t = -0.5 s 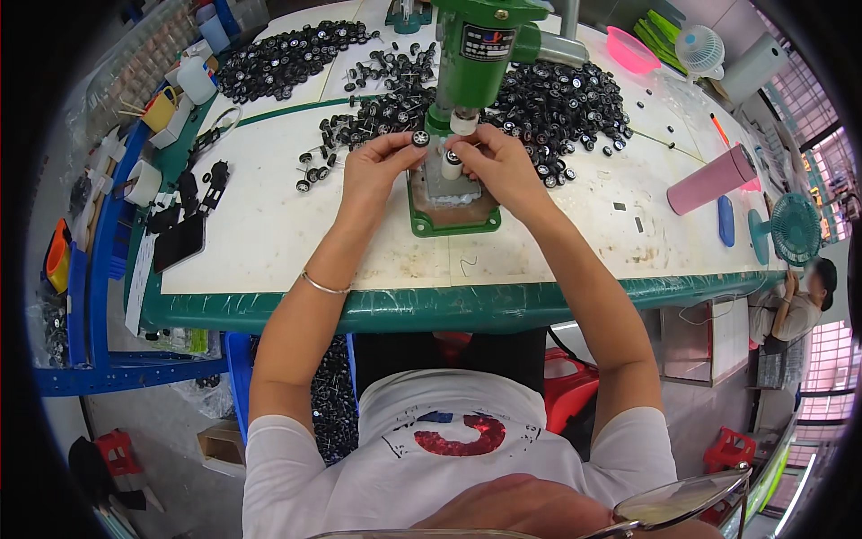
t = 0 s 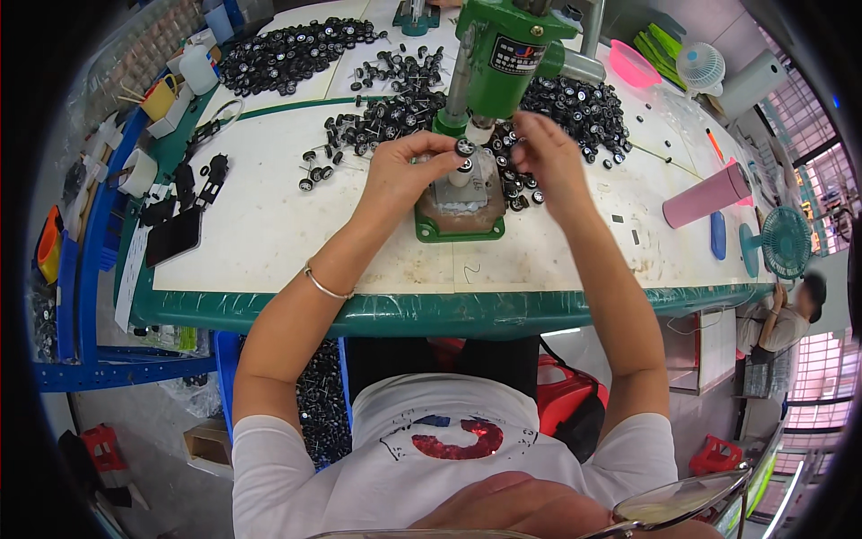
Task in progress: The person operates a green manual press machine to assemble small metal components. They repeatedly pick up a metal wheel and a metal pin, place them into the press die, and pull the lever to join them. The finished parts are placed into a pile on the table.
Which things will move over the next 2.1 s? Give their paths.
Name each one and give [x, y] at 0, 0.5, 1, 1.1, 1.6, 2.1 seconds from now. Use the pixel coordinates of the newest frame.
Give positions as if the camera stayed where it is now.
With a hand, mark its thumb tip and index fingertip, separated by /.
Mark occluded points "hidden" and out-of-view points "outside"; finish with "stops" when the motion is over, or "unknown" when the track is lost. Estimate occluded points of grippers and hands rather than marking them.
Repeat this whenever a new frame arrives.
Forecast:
black wheel with metal axle pin: [465, 147] [459, 149] [467, 152] [467, 154] [429, 150] [395, 148]
metal press lever: [593, 27] [581, 25] [602, 37] [604, 38] [612, 49] [611, 20]
left hand: [457, 161]/[457, 150] [470, 153]/[473, 141] [470, 157]/[472, 151] [469, 159]/[470, 151] [475, 164]/[471, 133] [398, 129]/[403, 122]
right hand: [525, 121]/[509, 115] outside outside unknown

